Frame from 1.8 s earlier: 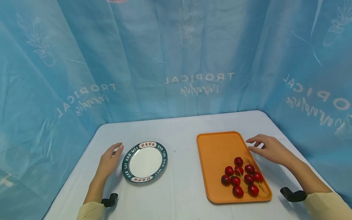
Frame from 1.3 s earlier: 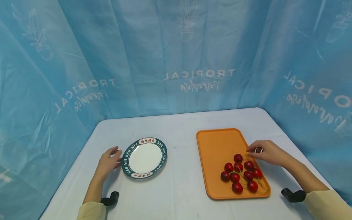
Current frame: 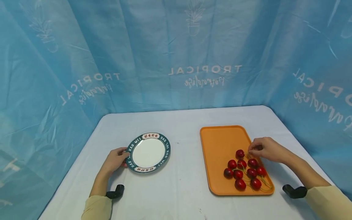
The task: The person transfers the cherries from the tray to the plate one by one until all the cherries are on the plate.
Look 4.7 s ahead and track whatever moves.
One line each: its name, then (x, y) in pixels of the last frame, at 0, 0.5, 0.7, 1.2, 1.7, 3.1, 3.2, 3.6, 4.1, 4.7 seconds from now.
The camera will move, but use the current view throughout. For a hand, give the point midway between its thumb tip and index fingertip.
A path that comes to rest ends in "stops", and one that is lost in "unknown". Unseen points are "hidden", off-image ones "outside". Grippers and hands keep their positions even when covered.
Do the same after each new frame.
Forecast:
red cherry: (240, 154) (235, 149) (231, 148) (220, 146) (208, 144) (177, 144) (174, 144) (165, 145) (156, 146) (149, 147)
right hand: (249, 153) (245, 149) (241, 148) (230, 145) (217, 143) (185, 143) (183, 143) (174, 144) (164, 144) (156, 144)

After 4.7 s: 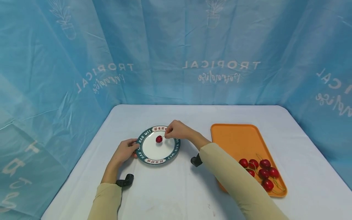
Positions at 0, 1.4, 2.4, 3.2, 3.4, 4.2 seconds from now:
right hand: (166, 138) (164, 137) (178, 136) (189, 136) (193, 137) (209, 137)

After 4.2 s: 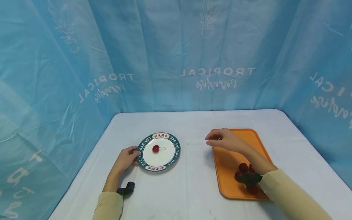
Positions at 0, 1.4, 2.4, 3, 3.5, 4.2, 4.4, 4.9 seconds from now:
right hand: (208, 142) (234, 149) (254, 164) (256, 174) (252, 173) (250, 170) stops

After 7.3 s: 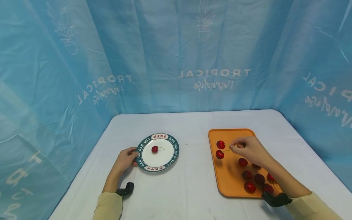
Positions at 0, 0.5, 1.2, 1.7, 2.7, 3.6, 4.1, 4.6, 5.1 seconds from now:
pair of red cherries: (220, 150) (213, 146) (201, 141) (191, 138) (172, 143) (163, 142) (161, 145) (162, 147) (162, 148)
right hand: (231, 148) (224, 144) (211, 137) (200, 135) (179, 138) (167, 138) (164, 139) (166, 139) (163, 138)

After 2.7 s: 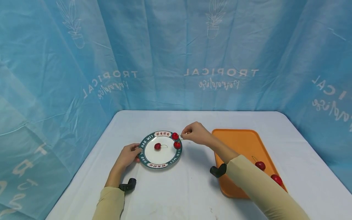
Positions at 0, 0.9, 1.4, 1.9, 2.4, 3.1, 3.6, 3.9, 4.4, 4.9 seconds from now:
pair of red cherries: (176, 141) (166, 139) (165, 142) (165, 145) stops
right hand: (182, 136) (171, 136) (168, 136) (170, 137) (166, 136) (170, 137) (172, 132) (175, 132) (182, 134) (192, 132)

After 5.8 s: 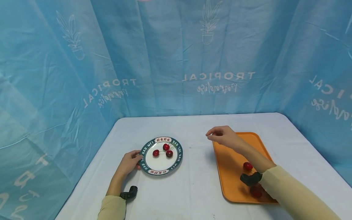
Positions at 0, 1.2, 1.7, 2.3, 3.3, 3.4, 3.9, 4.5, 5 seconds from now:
right hand: (209, 137) (233, 139) (243, 143) (254, 152) (257, 159) (256, 160) (256, 163) stops

